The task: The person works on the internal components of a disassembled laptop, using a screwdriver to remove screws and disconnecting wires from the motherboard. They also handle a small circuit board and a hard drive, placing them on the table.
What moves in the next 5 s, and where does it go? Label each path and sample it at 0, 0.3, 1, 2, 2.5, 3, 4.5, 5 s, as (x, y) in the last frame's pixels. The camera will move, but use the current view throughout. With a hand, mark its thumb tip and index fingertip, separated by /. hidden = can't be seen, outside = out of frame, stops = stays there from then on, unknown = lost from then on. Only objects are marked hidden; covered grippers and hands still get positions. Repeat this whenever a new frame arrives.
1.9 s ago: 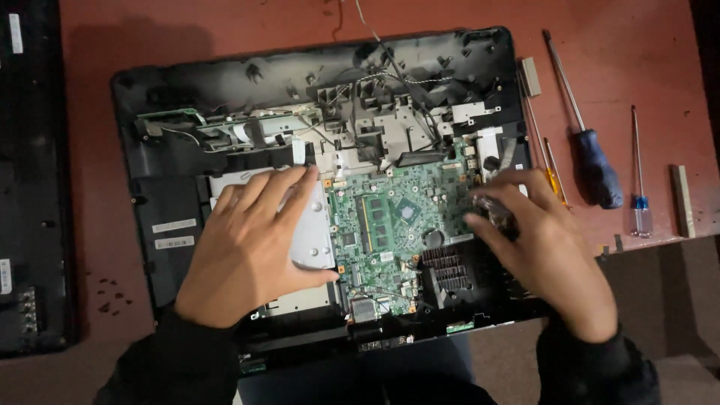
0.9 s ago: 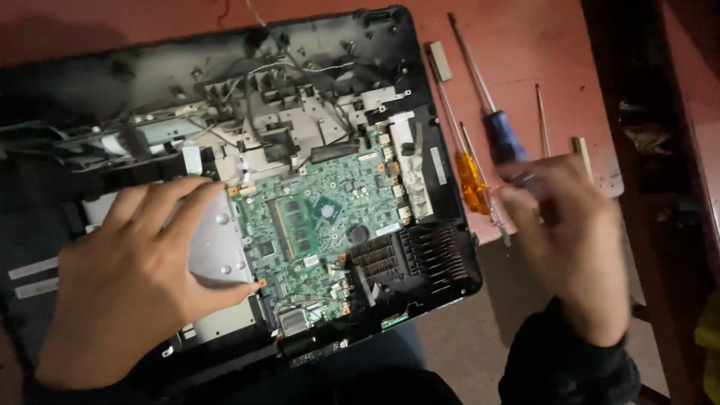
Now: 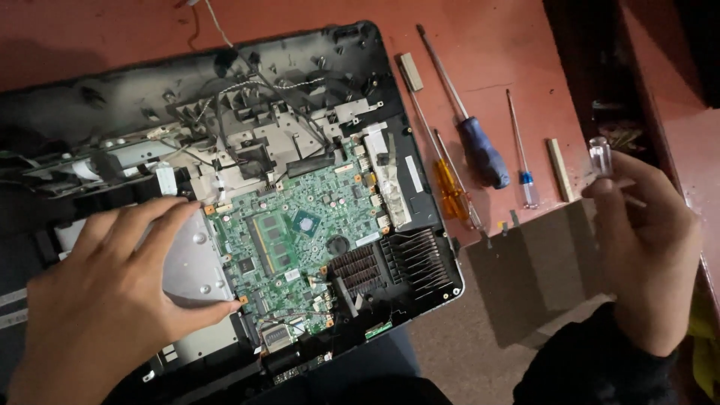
clear-handled screwdriver with red band: (603, 170) (569, 181) (602, 127) (513, 137) stops
left hand: (230, 314)/(193, 205) (228, 312)/(194, 205) (228, 310)/(191, 207) (237, 299)/(181, 211) (237, 300)/(180, 205) (241, 283)/(202, 195) (295, 266)/(279, 232) (244, 278)/(268, 251)
right hand: (603, 187)/(596, 160) (578, 201)/(567, 169) (597, 140)/(596, 123) (308, 265)/(278, 214) (342, 259)/(303, 202) (281, 267)/(260, 208) (265, 200)/(254, 189) (264, 203)/(261, 189)

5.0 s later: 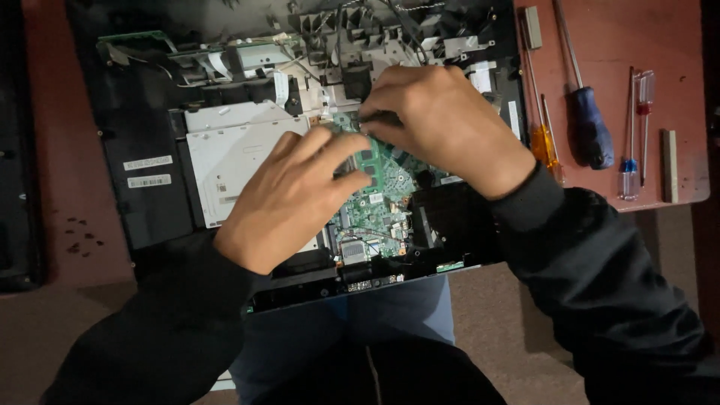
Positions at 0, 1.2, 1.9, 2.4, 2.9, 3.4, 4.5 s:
left hand: (332, 199)/(359, 177) (353, 203)/(367, 188) (372, 194)/(362, 193) (371, 198)/(368, 187) (367, 148)/(349, 148) (356, 119)/(347, 136) (356, 121)/(343, 141)
right hand: (367, 128)/(367, 114) (394, 117)/(377, 118) (395, 117)/(392, 128) (398, 125)/(386, 128) (374, 216)/(373, 199) (377, 203)/(374, 191) (383, 199)/(384, 190)

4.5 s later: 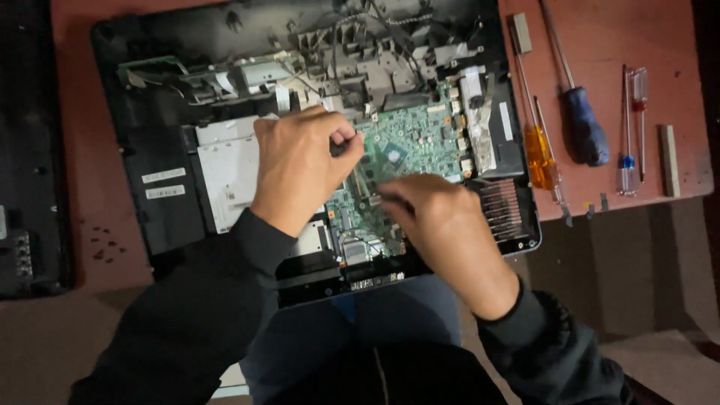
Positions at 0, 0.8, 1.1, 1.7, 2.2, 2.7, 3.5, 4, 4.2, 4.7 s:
left hand: (357, 135)/(345, 155) (351, 172)/(359, 145) (377, 179)/(359, 142) (383, 196)/(365, 149) (384, 187)/(366, 147) (357, 153)/(349, 145) (356, 197)/(375, 185) (373, 202)/(370, 192) (368, 196)/(370, 191) (379, 192)/(367, 197)
right hand: (385, 208)/(386, 200) (384, 181)/(386, 179) (388, 163)/(384, 139) (391, 162)/(386, 137) (390, 168)/(391, 153) (392, 166)/(389, 153) (371, 140)/(363, 137) stops

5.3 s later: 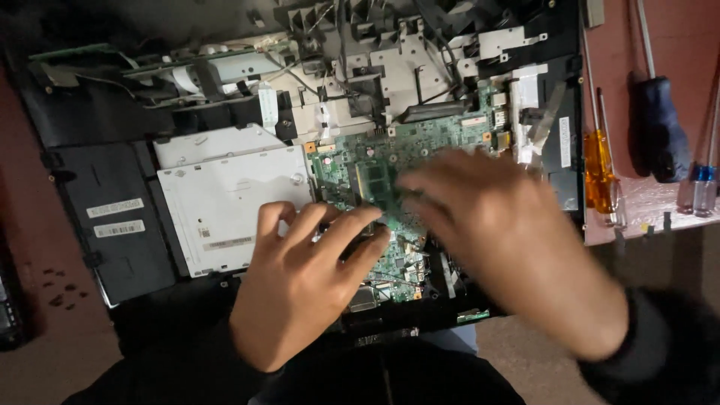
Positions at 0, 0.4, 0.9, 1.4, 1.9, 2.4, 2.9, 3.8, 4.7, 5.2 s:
left hand: (375, 232)/(373, 231) (368, 201)/(333, 202) (368, 186)/(376, 168) (368, 190)/(371, 164) (362, 186)/(366, 165) (360, 188)/(365, 161) (362, 189)/(359, 163) (357, 187)/(357, 161) (362, 202)/(357, 177) (374, 235)/(361, 238)
right hand: (410, 202)/(406, 178) (365, 335)/(384, 297) (361, 284)/(388, 226) (371, 283)/(386, 237) (378, 273)/(393, 231) (384, 207)/(399, 203) (398, 199)/(398, 162) (393, 182)/(388, 159) (386, 180)/(388, 166) (387, 181)/(386, 168)

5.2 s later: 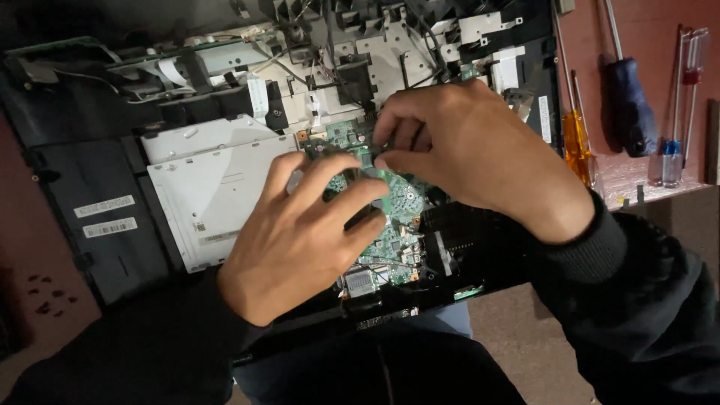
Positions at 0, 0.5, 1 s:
left hand: (373, 216)/(361, 220) (367, 215)/(370, 211) (381, 213)/(370, 208)
right hand: (382, 163)/(381, 150) (392, 192)/(382, 154) (399, 214)/(385, 149)

